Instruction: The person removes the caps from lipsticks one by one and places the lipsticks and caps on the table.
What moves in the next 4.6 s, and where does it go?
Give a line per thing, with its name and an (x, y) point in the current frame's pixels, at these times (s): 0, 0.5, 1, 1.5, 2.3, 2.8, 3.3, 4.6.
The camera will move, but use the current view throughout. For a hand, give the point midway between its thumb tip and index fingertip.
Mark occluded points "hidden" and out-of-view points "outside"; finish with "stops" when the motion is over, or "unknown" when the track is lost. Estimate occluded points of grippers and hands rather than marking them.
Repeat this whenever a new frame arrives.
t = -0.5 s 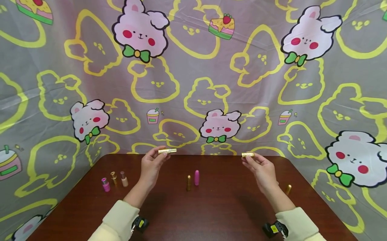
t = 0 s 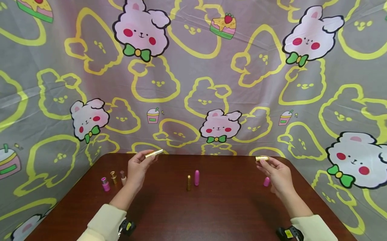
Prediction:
gold lipstick: (155, 154) (144, 156) (142, 158) (143, 159) (145, 162) (146, 165) (145, 165) (143, 172)
gold lipstick cap: (262, 159) (274, 164) (280, 169) (286, 178) (283, 188) (282, 194) stops
left hand: (154, 154) (143, 156) (142, 159) (142, 161) (145, 163) (145, 166) (144, 165) (143, 174)
right hand: (260, 159) (272, 164) (281, 171) (286, 181) (284, 192) (282, 197) stops

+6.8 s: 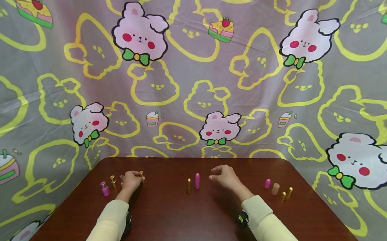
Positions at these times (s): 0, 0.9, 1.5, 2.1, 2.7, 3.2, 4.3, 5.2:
pink lipstick: (197, 183) (197, 184) (198, 184) (202, 177) (204, 167) (206, 157) (204, 145) (202, 148)
pink lipstick cap: (197, 176) (197, 176) (198, 176) (204, 169) (210, 159) (216, 152) (216, 145) (213, 148)
left hand: (142, 178) (142, 178) (142, 178) (141, 177) (139, 168) (145, 153) (190, 149) (200, 149)
right hand: (210, 175) (196, 180) (197, 181) (202, 173) (207, 164) (212, 154) (213, 146) (211, 148)

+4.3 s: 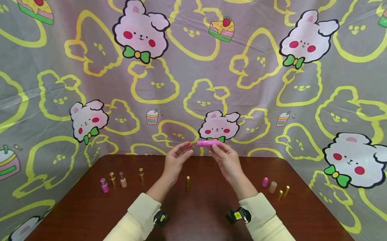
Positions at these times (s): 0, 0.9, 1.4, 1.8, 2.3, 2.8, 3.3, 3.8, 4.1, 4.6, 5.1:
pink lipstick: (204, 143) (202, 146) (201, 147) (201, 148) (197, 145) (185, 145) (173, 147) (165, 150) (161, 152) (153, 156) (149, 160)
pink lipstick cap: (215, 143) (213, 146) (212, 147) (212, 147) (221, 144) (229, 144) (242, 149) (257, 155) (268, 157) (275, 166) (277, 176)
left hand: (190, 147) (199, 147) (199, 149) (199, 149) (193, 147) (181, 147) (169, 148) (161, 150) (158, 150) (152, 155) (148, 162)
right hand: (213, 144) (210, 147) (209, 148) (209, 147) (219, 144) (228, 144) (241, 149) (254, 155) (265, 158) (272, 166) (275, 178)

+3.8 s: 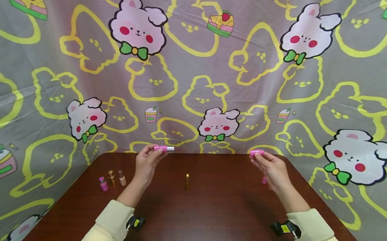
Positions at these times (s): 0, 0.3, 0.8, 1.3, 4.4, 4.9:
pink lipstick: (164, 149) (159, 150) (152, 155) (148, 159) (139, 179) (139, 179)
pink lipstick cap: (257, 153) (267, 155) (275, 164) (276, 173) hidden hidden
left hand: (159, 149) (157, 149) (150, 154) (147, 161) (137, 180) (138, 181)
right hand: (254, 153) (265, 156) (272, 164) (275, 176) unknown

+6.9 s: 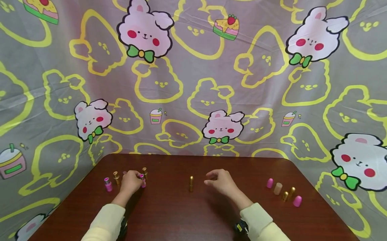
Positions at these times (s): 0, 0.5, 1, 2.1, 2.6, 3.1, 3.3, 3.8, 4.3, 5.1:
gold lipstick: (191, 186) (191, 186) (191, 186) (198, 181) (201, 177) (203, 172) (203, 170) (203, 162) (202, 156) (200, 155)
gold lipstick cap: (191, 179) (191, 179) (191, 178) (200, 174) (205, 169) (210, 165) (211, 163) (213, 157) (213, 152) (211, 152)
left hand: (142, 182) (142, 182) (142, 182) (142, 181) (142, 180) (144, 169) (151, 163) (176, 160) (194, 160) (201, 156)
right hand: (205, 180) (193, 182) (190, 181) (197, 178) (203, 173) (208, 168) (209, 166) (210, 158) (211, 153) (209, 153)

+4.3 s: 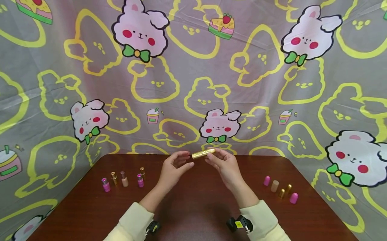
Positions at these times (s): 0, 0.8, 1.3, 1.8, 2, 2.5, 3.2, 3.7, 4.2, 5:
gold lipstick: (199, 155) (196, 154) (196, 154) (196, 155) (197, 155) (189, 154) (181, 153) (173, 155) (166, 157) (154, 160)
gold lipstick cap: (210, 151) (208, 151) (208, 152) (208, 153) (208, 154) (219, 149) (225, 151) (231, 153) (241, 157) (261, 162)
left hand: (191, 159) (197, 155) (197, 155) (196, 156) (197, 157) (188, 156) (179, 155) (172, 157) (165, 156) (154, 161)
right hand: (207, 152) (205, 152) (205, 153) (205, 154) (205, 154) (218, 149) (224, 151) (230, 153) (238, 157) (259, 162)

